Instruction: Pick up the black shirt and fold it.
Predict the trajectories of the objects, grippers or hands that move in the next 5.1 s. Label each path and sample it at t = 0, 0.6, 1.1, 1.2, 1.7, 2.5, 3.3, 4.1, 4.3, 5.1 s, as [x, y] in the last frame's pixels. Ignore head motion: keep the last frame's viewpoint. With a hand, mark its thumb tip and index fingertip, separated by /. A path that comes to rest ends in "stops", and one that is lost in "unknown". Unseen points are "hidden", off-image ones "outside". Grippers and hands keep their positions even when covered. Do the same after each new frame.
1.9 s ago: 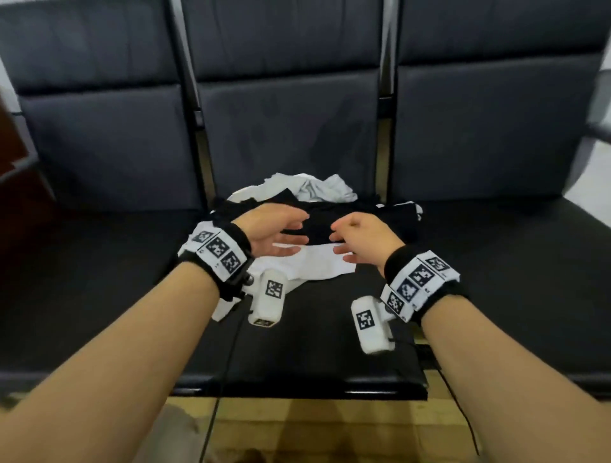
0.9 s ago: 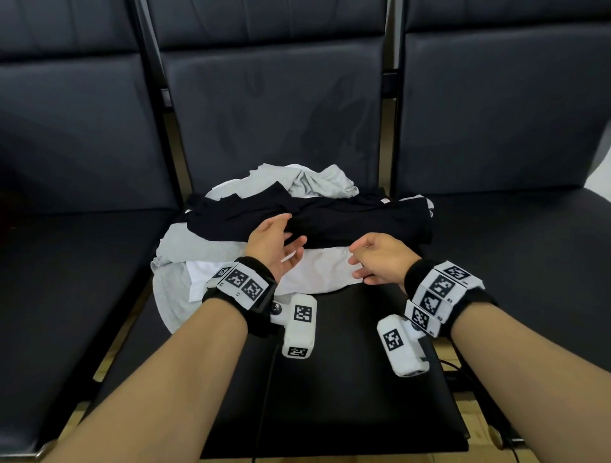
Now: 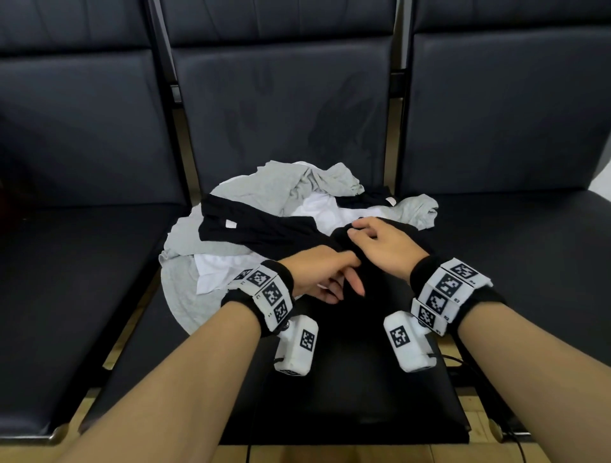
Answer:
black sleeveless shirt: [310, 239] [331, 256] [355, 237] [349, 246] [349, 273] [375, 254] [365, 285] [351, 275] [354, 272] [371, 240]
left hand: [360, 260]/[363, 291] [301, 275]/[302, 243] [316, 223]/[300, 230] [313, 218]/[298, 225] [354, 225]/[364, 228] [318, 202]/[329, 223] [310, 325]/[302, 317] [305, 239]/[305, 240] [288, 205]/[288, 204] [304, 108]/[303, 43]
right hand: [349, 230]/[351, 223] [354, 248]/[356, 249] [413, 201]/[413, 188] [397, 226]/[405, 223] [372, 260]/[369, 225] [433, 198]/[430, 217] [392, 286]/[387, 264] [381, 276]/[371, 276] [403, 243]/[394, 239] [490, 91]/[502, 30]

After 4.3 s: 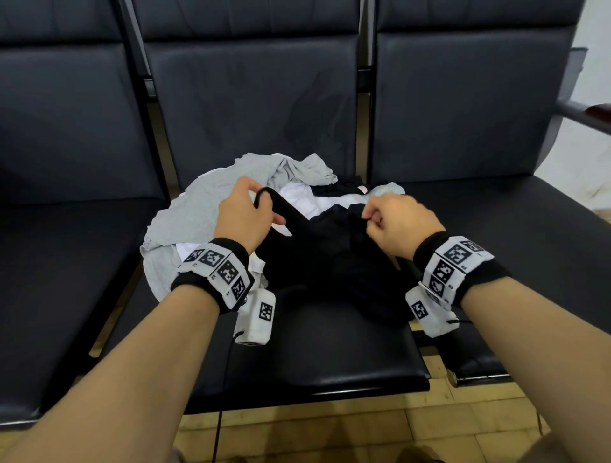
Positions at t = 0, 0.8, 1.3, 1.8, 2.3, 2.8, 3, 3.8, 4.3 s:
black sleeveless shirt: [329, 253] [342, 217] [358, 229] hidden hidden [388, 363] [359, 346] [353, 292] [368, 302]
left hand: [265, 191]/[265, 190] [274, 97]/[271, 41] [234, 37]/[248, 12] unknown
right hand: [370, 222]/[362, 220] [426, 84]/[433, 34] outside unknown

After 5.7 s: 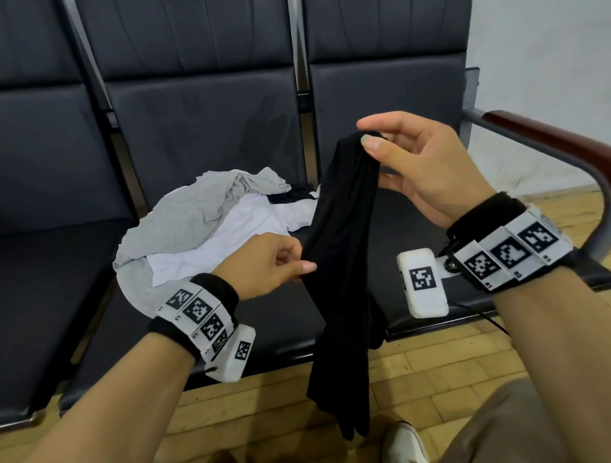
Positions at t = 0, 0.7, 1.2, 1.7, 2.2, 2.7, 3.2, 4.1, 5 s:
black sleeveless shirt: [342, 277] [335, 280] [318, 306] [291, 301] [278, 307] [264, 293] [261, 286] [285, 301] [282, 306]
left hand: [313, 265]/[293, 272] [339, 293]/[326, 296] [333, 295]/[328, 297] [272, 200]/[303, 192] [261, 203]/[294, 190] [214, 186]/[264, 179] [227, 182]/[280, 172] [223, 188]/[247, 196] [217, 204]/[233, 214]
right hand: [369, 144]/[358, 128] [387, 133]/[381, 124] [364, 159]/[361, 152] [322, 220]/[330, 242] [274, 262]/[300, 270] [314, 275]/[350, 282] [288, 263]/[280, 258] [295, 242]/[316, 259] [320, 246]/[333, 238]

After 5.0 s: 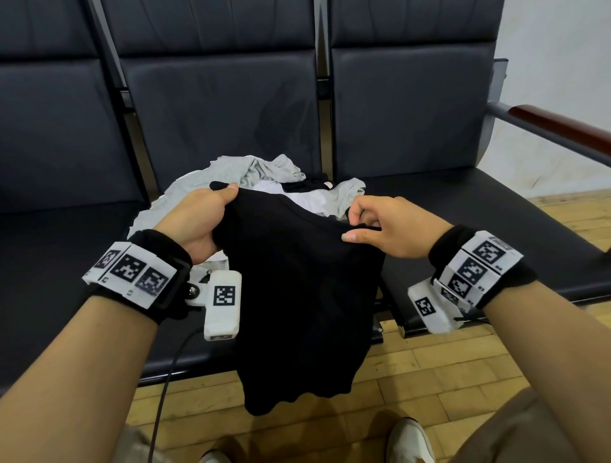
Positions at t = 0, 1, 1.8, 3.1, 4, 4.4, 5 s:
black sleeveless shirt: [301, 296] [301, 301] [337, 272] [315, 248] [287, 214] [300, 178] [306, 281]
left hand: [237, 187]/[252, 199] [238, 192]/[253, 201] [281, 197]/[290, 188] [223, 130]/[222, 128] [202, 118]/[218, 127] [197, 83]/[206, 75] [243, 234]/[257, 221]
right hand: [342, 236]/[356, 228] [346, 254]/[327, 256] [381, 168]/[351, 167] [397, 112]/[395, 112] [387, 72]/[372, 99] [394, 46]/[373, 59] [362, 236]/[355, 247]

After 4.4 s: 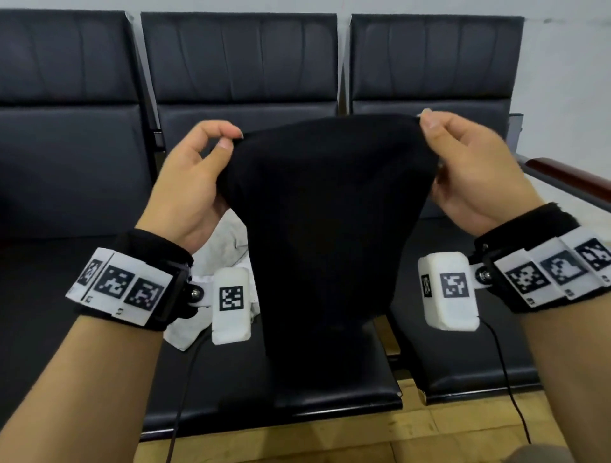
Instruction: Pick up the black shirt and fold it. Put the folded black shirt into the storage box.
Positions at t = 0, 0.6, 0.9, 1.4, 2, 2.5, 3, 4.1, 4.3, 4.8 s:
black sleeveless shirt: [325, 234] [325, 339] [320, 367] [315, 352] [322, 354] [319, 317] [307, 286] hidden hidden outside
left hand: [232, 142]/[242, 137] [262, 285]/[276, 270] [259, 329]/[266, 341] [270, 297]/[265, 304] [282, 322]/[278, 320] [276, 271]/[268, 265] [271, 215]/[255, 220] unknown
right hand: [422, 116]/[401, 126] [386, 296]/[378, 306] [375, 347]/[380, 361] [358, 306]/[366, 313] [345, 318]/[362, 318] [358, 275]/[362, 282] [370, 249]/[365, 246] outside outside outside

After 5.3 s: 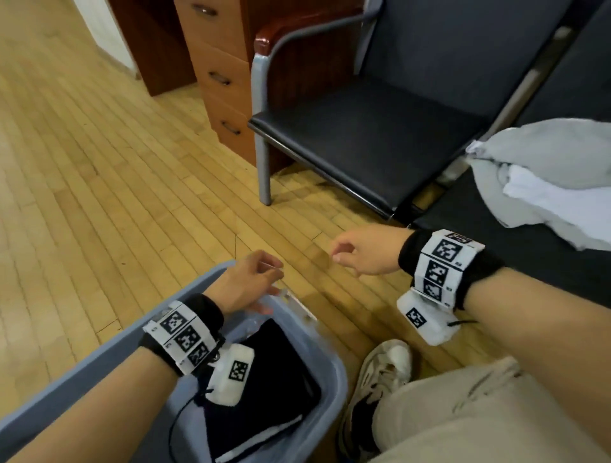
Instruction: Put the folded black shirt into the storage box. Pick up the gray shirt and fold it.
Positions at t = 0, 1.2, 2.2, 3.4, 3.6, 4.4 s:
gray shirt: [559, 151] [598, 150] outside outside outside outside
left hand: [280, 269]/[281, 268] outside outside outside outside outside
right hand: [331, 256]/[330, 257] outside outside outside outside outside

